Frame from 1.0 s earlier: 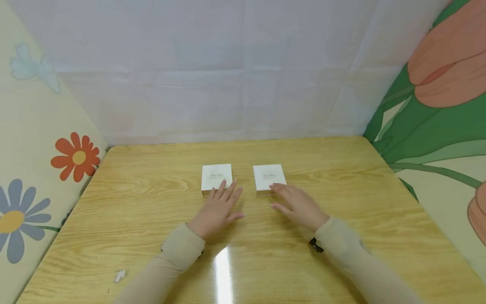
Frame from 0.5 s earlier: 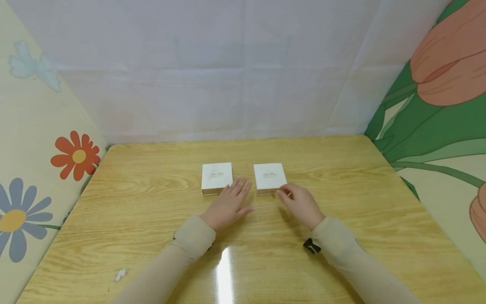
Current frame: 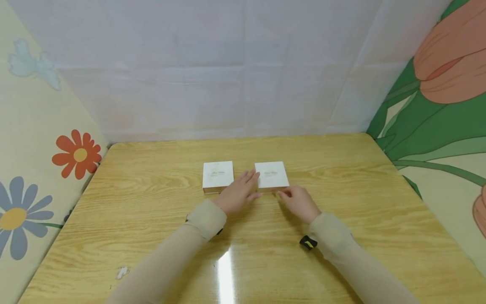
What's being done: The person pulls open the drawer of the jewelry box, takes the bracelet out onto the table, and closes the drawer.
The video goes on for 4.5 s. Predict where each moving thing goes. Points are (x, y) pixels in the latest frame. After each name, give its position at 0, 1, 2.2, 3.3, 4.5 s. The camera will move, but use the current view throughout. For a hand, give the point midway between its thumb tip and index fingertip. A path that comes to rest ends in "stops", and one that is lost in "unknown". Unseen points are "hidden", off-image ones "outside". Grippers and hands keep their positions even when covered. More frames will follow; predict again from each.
left hand: (262, 185) (272, 174) unknown
right hand: (281, 197) (278, 202) (274, 198) (274, 205) (276, 210)

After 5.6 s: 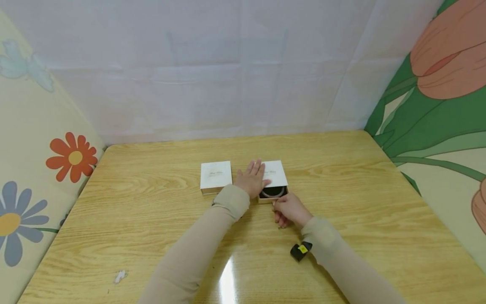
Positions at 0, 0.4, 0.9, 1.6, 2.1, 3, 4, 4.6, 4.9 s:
right hand: (276, 213) (276, 215) (277, 216) (278, 218) (278, 219) (278, 221) (279, 224) stops

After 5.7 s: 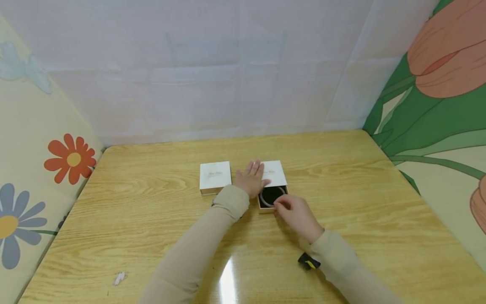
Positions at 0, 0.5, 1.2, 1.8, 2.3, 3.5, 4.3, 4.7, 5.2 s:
pale pink bangle bracelet: (273, 196) (273, 196) (272, 196) (272, 196) (272, 195) (275, 195) (282, 195) (289, 194) (297, 193)
right hand: (277, 207) (271, 202) (270, 207) (269, 208) (270, 207) (277, 205) (290, 195) (298, 191) (310, 188)

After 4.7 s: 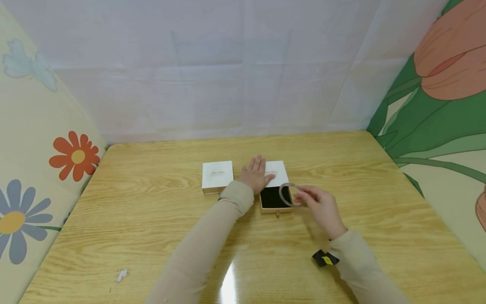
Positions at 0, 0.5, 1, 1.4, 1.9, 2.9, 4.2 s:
pale pink bangle bracelet: (291, 195) (299, 194) (303, 192) (307, 190) stops
right hand: (301, 192) (312, 189) (317, 188) (320, 187) (320, 185) (317, 184) (317, 191)

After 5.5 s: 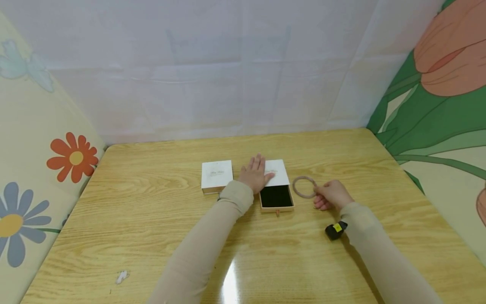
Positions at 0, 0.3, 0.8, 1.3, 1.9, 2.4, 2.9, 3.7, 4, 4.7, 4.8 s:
right hand: (317, 194) (318, 194) (321, 194) (319, 196) (315, 200) (303, 207) (292, 214) (278, 221) stops

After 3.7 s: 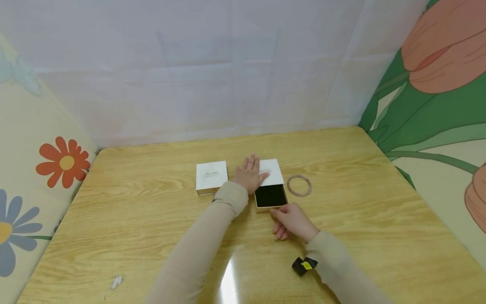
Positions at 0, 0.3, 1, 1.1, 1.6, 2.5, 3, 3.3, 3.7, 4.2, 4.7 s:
right hand: (273, 220) (272, 219) (274, 218) (274, 218) (274, 218) (273, 215) (273, 213) (273, 212) (272, 211) stops

